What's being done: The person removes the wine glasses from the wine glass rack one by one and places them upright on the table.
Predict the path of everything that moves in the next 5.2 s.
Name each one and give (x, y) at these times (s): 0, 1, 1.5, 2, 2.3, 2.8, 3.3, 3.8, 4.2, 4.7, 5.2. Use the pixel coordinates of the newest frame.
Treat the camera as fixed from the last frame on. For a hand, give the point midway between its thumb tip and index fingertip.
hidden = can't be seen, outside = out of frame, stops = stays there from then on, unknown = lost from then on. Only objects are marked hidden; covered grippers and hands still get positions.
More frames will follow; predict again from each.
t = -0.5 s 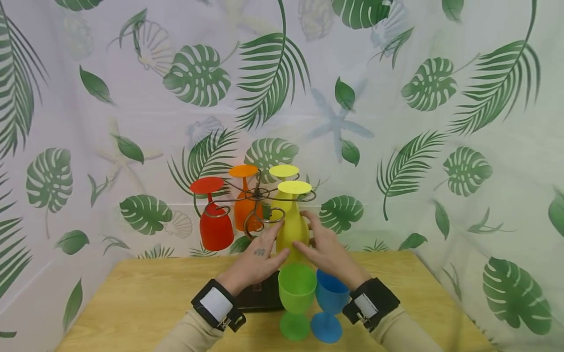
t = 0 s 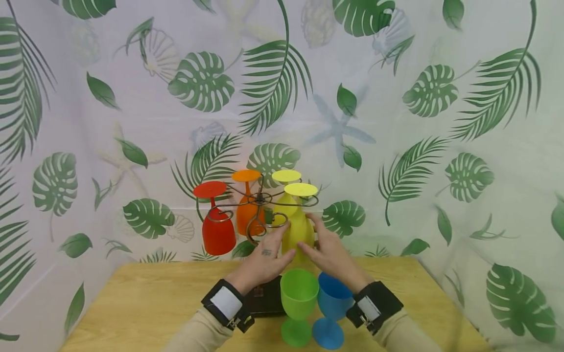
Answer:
yellow plastic wine glass: (299, 224) (316, 229) (320, 241) (320, 252) (321, 255) (323, 257) (325, 259) (333, 262) (340, 265) (346, 263) (355, 261)
left hand: (300, 229) (314, 234) (319, 242) (322, 253) (323, 253) (322, 248) (324, 245) (326, 245) (332, 246) (334, 248) (339, 255)
right hand: (308, 224) (324, 229) (328, 238) (329, 249) (339, 248) (335, 260) (330, 267) (336, 266) (337, 266) (349, 263) (359, 255)

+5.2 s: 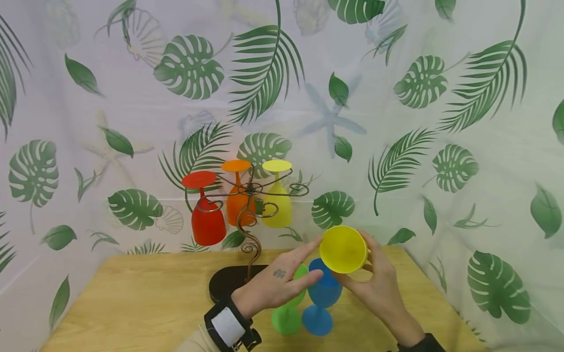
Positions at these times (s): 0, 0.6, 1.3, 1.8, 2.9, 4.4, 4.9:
yellow plastic wine glass: (345, 251) (351, 255) (359, 262) (362, 272) (359, 286) (357, 287) (341, 293)
left hand: (329, 245) (337, 246) (348, 252) (354, 264) (354, 276) (315, 254) (288, 240)
right hand: (349, 245) (355, 247) (363, 250) (365, 257) (364, 270) (366, 261) (348, 249)

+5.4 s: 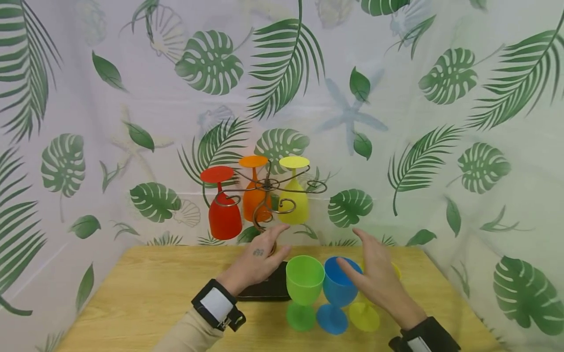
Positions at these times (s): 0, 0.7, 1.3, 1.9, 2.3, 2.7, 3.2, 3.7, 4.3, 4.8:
left hand: (299, 231) (308, 224) (307, 222) (308, 222) (305, 221) (303, 221) (300, 224) (299, 227) (300, 229) (302, 230)
right hand: (349, 237) (332, 216) (313, 203) (313, 201) (301, 194) (296, 191) stops

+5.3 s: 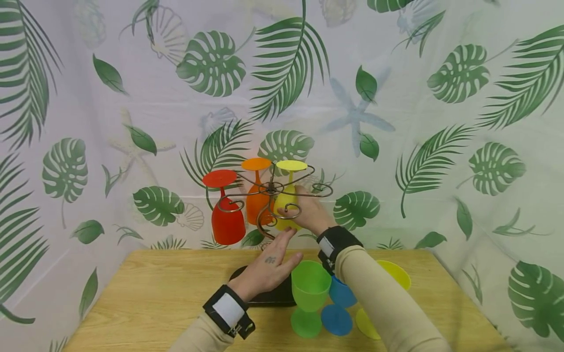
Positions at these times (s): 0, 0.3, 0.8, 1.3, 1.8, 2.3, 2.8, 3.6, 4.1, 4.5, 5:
yellow plastic wine glass: (287, 197) (289, 197) (295, 194) (306, 195) (314, 198) (321, 204) (325, 212) (332, 222) (337, 234) (330, 243) (329, 247)
right hand: (294, 196) (295, 195) (301, 194) (310, 195) (321, 196) (327, 202) (331, 210) (336, 217) (342, 229) (338, 236) (341, 238)

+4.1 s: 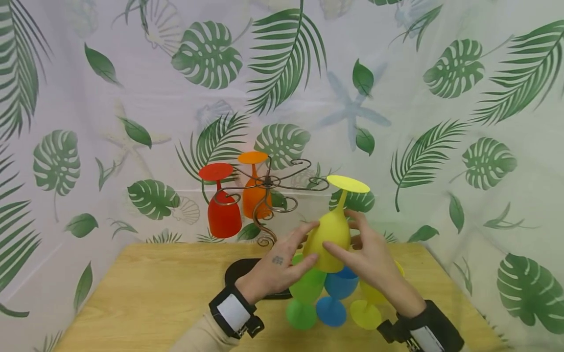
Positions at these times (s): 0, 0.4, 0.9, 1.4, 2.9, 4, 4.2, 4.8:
yellow plastic wine glass: (332, 228) (326, 237) (324, 241) (327, 246) (334, 260) (345, 268) (342, 271) (336, 283)
left hand: (325, 234) (325, 238) (323, 242) (324, 243) (323, 243) (327, 248) (327, 248) (323, 251)
right hand: (338, 223) (334, 230) (337, 232) (344, 245) (345, 265) (348, 268) (348, 268) (345, 276)

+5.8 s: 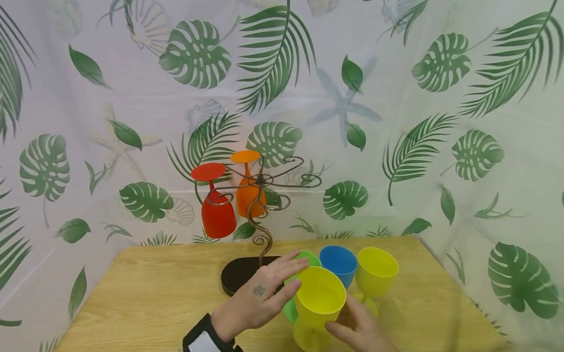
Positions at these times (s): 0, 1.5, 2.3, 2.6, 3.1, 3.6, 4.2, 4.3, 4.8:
yellow plastic wine glass: (317, 304) (305, 313) (303, 311) (303, 310) stops
right hand: (329, 290) (316, 297) (315, 295) (314, 294) (312, 291) (311, 286) (313, 292) (316, 293) (330, 282)

